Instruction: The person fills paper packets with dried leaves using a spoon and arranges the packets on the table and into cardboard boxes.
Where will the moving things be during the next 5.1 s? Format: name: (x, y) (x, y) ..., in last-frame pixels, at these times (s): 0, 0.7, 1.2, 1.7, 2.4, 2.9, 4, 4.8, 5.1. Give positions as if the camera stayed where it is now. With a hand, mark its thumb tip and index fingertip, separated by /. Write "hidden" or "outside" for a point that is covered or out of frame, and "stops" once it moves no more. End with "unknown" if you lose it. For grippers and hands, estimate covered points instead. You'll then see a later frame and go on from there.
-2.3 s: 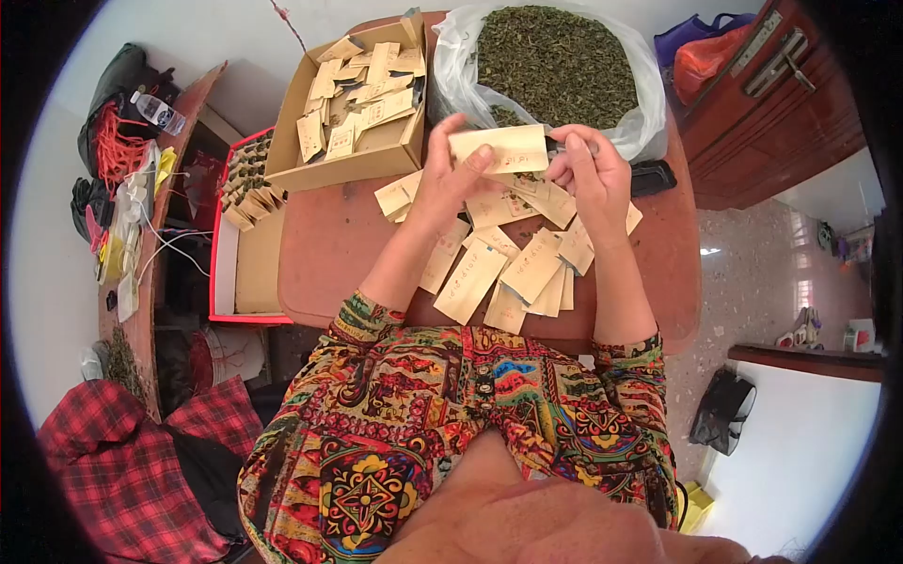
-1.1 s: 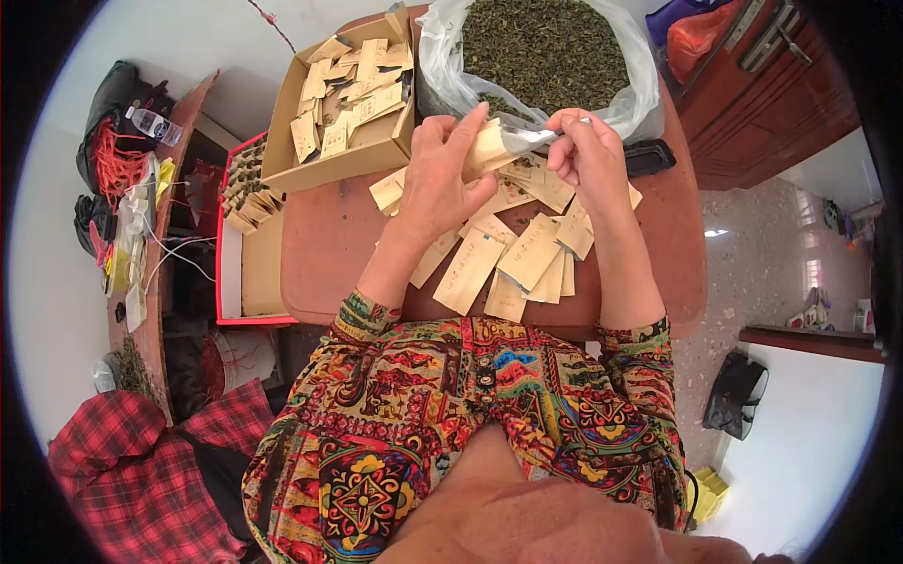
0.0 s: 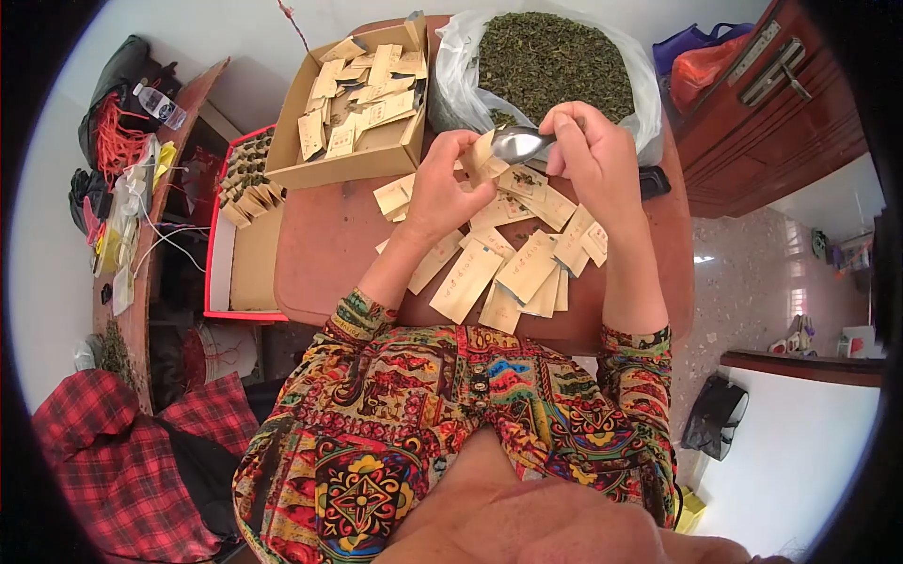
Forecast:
metal spoon: (528, 142) (572, 117) (561, 99) (565, 98) (568, 77) (561, 97) (531, 103) (561, 130) (567, 101)
tan paper packet: (483, 158) (480, 146) (496, 123) (502, 123) (494, 132) (492, 127) (499, 129) stops
left hand: (491, 178)/(478, 138) (480, 167)/(468, 136) (494, 150)/(479, 116) (504, 148)/(485, 115) (495, 153)/(480, 124) (494, 147)/(476, 116) (506, 150)/(486, 119) stops
right hand: (560, 119)/(546, 133) (587, 87)/(582, 100) (584, 85)/(568, 88) (591, 80)/(573, 85) (594, 66)/(578, 65) (584, 78)/(573, 81) (551, 84)/(539, 88) (567, 95)/(556, 104) (596, 82)/(581, 87)

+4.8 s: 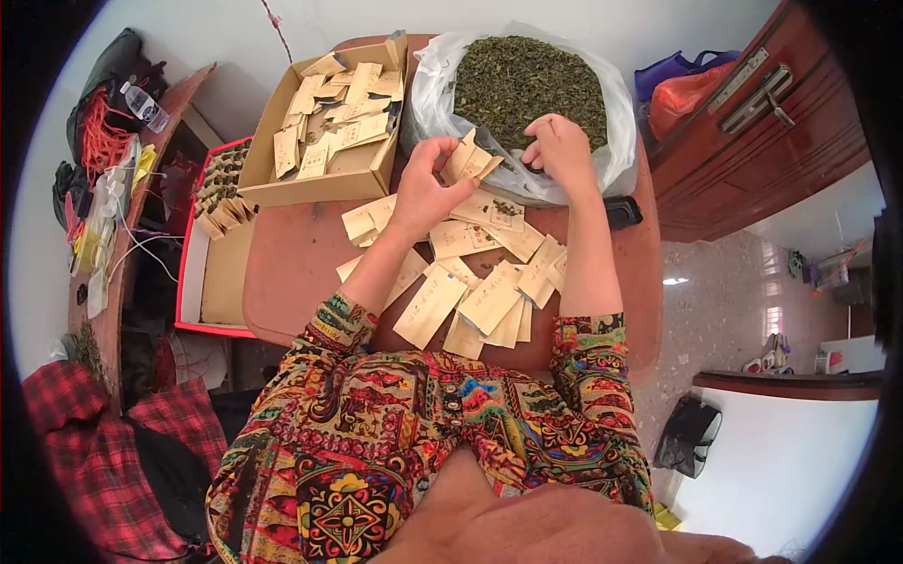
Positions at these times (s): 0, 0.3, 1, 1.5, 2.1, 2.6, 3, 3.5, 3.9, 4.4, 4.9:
metal spoon: (532, 159) (540, 131) (493, 124) (493, 115) (540, 156) (553, 156) (557, 160) (552, 164) (550, 163) (544, 157) (530, 151)
tan paper packet: (470, 161) (470, 155) (467, 157) (463, 154) (410, 159) (308, 214) (220, 224) (254, 218) (249, 220) (216, 247) (216, 247)
left hand: (469, 179)/(456, 146) (473, 177)/(455, 144) (470, 177)/(451, 145) (471, 177)/(452, 147) (415, 192)/(398, 137) (313, 245)/(309, 192) (232, 226)/(214, 214) (261, 223)/(244, 210) (252, 226)/(236, 217) (236, 315)/(243, 268) (229, 541)/(267, 550)
right hand: (541, 125)/(529, 133) (571, 112)/(555, 117) (511, 117)/(507, 114) (526, 113)/(515, 108) (558, 144)/(552, 138) (592, 151)/(581, 145) (591, 155)/(582, 150) (580, 156)/(572, 153) (576, 156)/(570, 152) (567, 162)/(565, 155) (543, 149)/(541, 141)

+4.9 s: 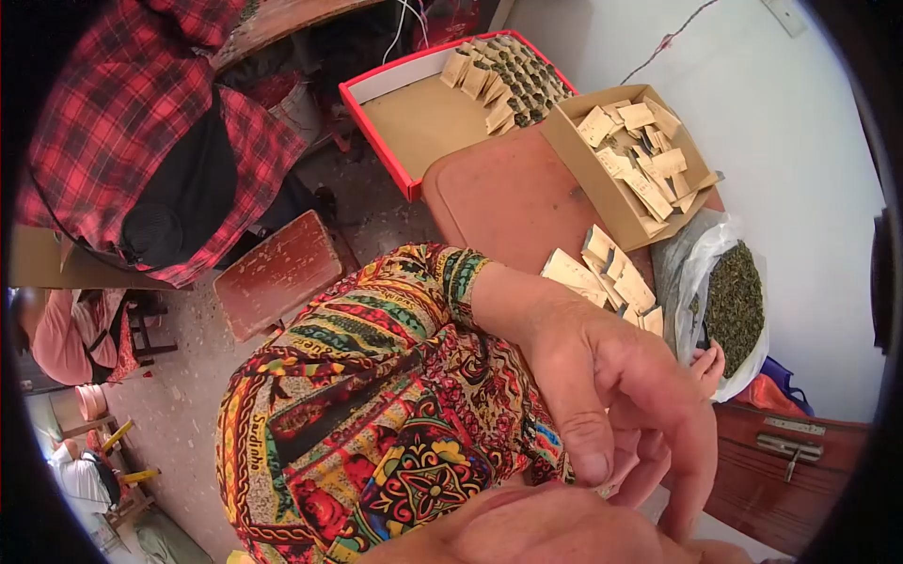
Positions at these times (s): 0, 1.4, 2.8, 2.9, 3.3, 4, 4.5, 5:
metal spoon: (704, 338) (728, 378) (724, 369) (727, 360) (741, 347) (721, 337) (713, 335) (712, 347)
tan paper packet: hidden (659, 418) (672, 326) (674, 319) (676, 297) (684, 301) (670, 301) (672, 311)
left hand: (582, 494)/(690, 507) (647, 405)/(648, 421) (659, 341)/(690, 314) (661, 333)/(691, 305) (668, 314)/(693, 283) (669, 316)/(696, 291) (663, 316)/(687, 293) (665, 329)/(683, 306)
right hand: (712, 349)/(712, 341) (734, 408)/(736, 396) (743, 400)/(739, 385) (749, 391)/(742, 376) (760, 361)/(753, 351) (746, 343)/(733, 335) (743, 347)/(729, 339) (734, 347)/(725, 349)

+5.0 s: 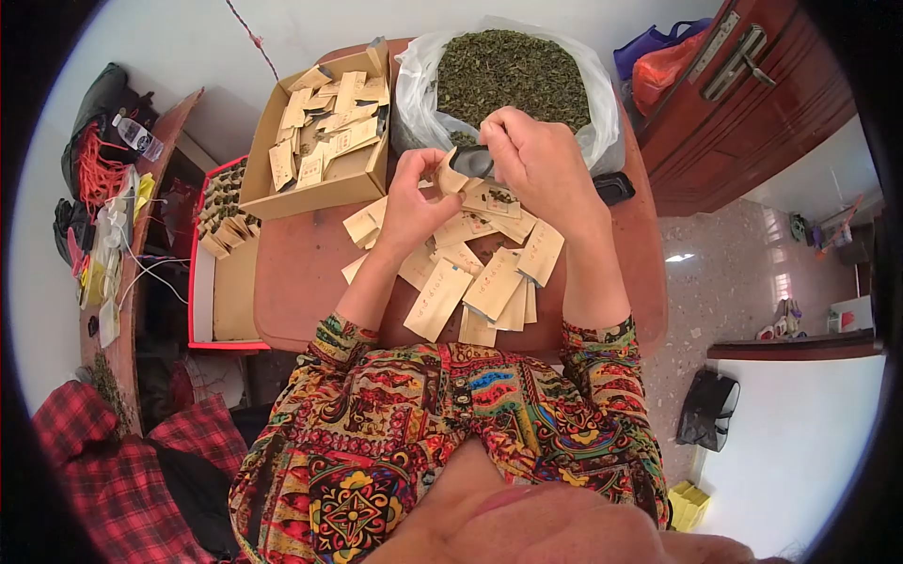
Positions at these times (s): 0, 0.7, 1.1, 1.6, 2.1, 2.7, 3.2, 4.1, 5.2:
metal spoon: (474, 161) (528, 124) (513, 135) (526, 119) (493, 130) (515, 124) (528, 120) (524, 122) (521, 141)
tan paper packet: (451, 173) (452, 167) (459, 160) (465, 156) (463, 160) stops
left hand: (461, 194)/(447, 161) (454, 190)/(439, 157) (463, 180)/(446, 149) (467, 177)/(450, 150) stops
right hand: (487, 128)/(494, 137) (543, 107)/(540, 112) (535, 112)/(521, 120) (560, 98)/(541, 104) (520, 108)/(514, 107) (536, 118)/(532, 121) (537, 107)/(529, 111) (560, 99)/(540, 106) (542, 112)/(534, 121)

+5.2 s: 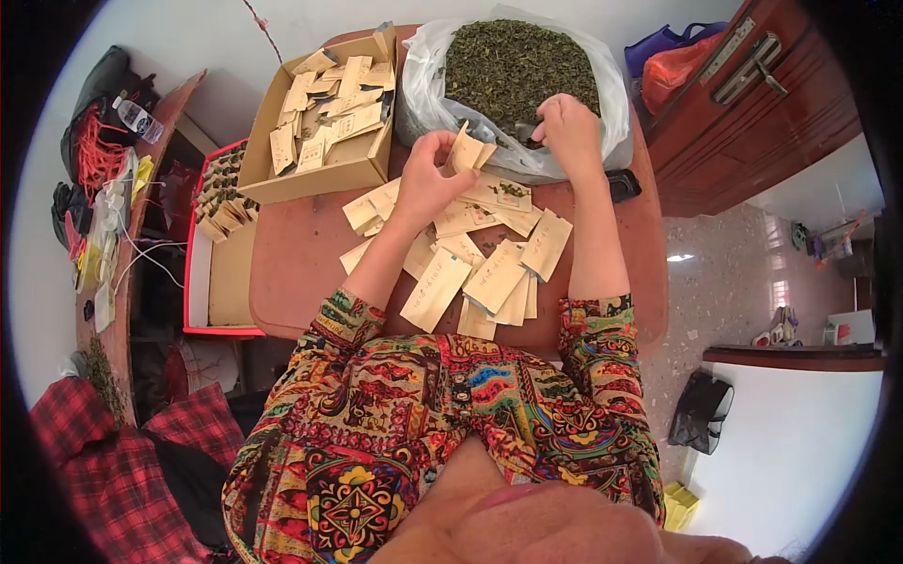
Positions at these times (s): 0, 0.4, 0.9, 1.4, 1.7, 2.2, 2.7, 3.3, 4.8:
metal spoon: (529, 133) (521, 133) (536, 111) (480, 131) (513, 110) (519, 126) (498, 120) (558, 131) (602, 155)
tan paper packet: (468, 152) (470, 152) (471, 150) (468, 150) (466, 151) (463, 153) (462, 151) (367, 153) (238, 226)
left hand: (474, 173)/(456, 145) (473, 172)/(457, 144) (475, 171)/(458, 142) (477, 173)/(458, 143) (472, 170)/(454, 143) (471, 175)/(454, 144) (467, 172)/(450, 141) (372, 177)/(357, 142) (197, 216)/(187, 205)
right hand: (552, 104)/(542, 113) (543, 105)/(529, 110) (570, 94)/(553, 98) (498, 120)/(493, 119) (543, 93)/(533, 93) (549, 102)/(536, 107) (529, 96)/(515, 99) (603, 117)/(592, 112) (634, 156)/(618, 148)

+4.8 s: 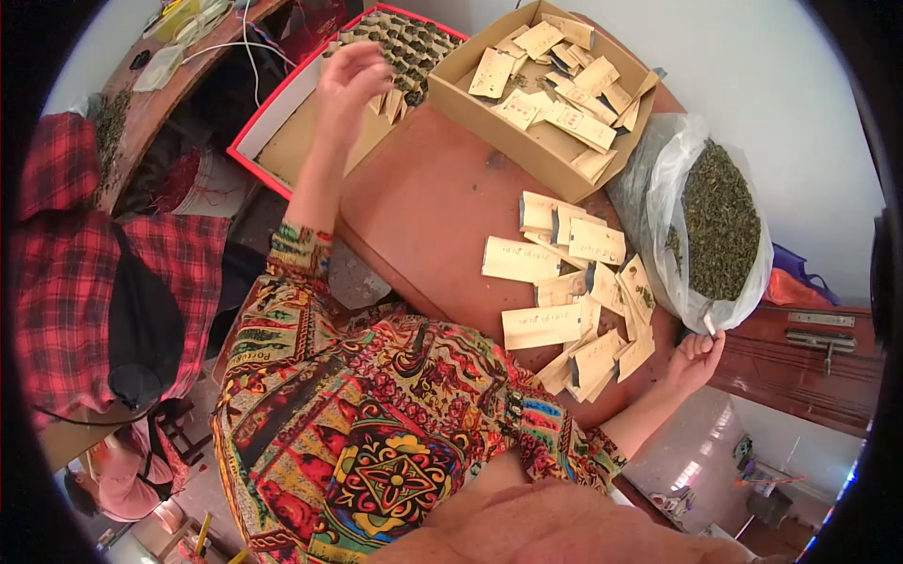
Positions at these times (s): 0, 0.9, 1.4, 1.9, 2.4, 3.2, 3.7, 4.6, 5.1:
metal spoon: (707, 321) (705, 319) (703, 316) (700, 315) (698, 323) (695, 306) (705, 318) (685, 308) (681, 298)
tan paper packet: (635, 355) (635, 355) (635, 355) (635, 355) (635, 355) (631, 356) (655, 353) (635, 267) (637, 266)
left hand: (381, 68)/(374, 45) outside outside (612, 563)/outside (677, 401)/(702, 382) (630, 353)/(635, 362) (640, 364)/(672, 356) (633, 291)/(646, 250) (627, 283)/(640, 242)
right hand: (722, 342)/(719, 329) (721, 342)/(718, 335) (718, 337)/(715, 330) (715, 336)/(713, 327) (711, 332)/(708, 322) (717, 339)/(713, 327) (720, 346)/(719, 337) (737, 322)/(720, 315) (711, 282)/(697, 286)

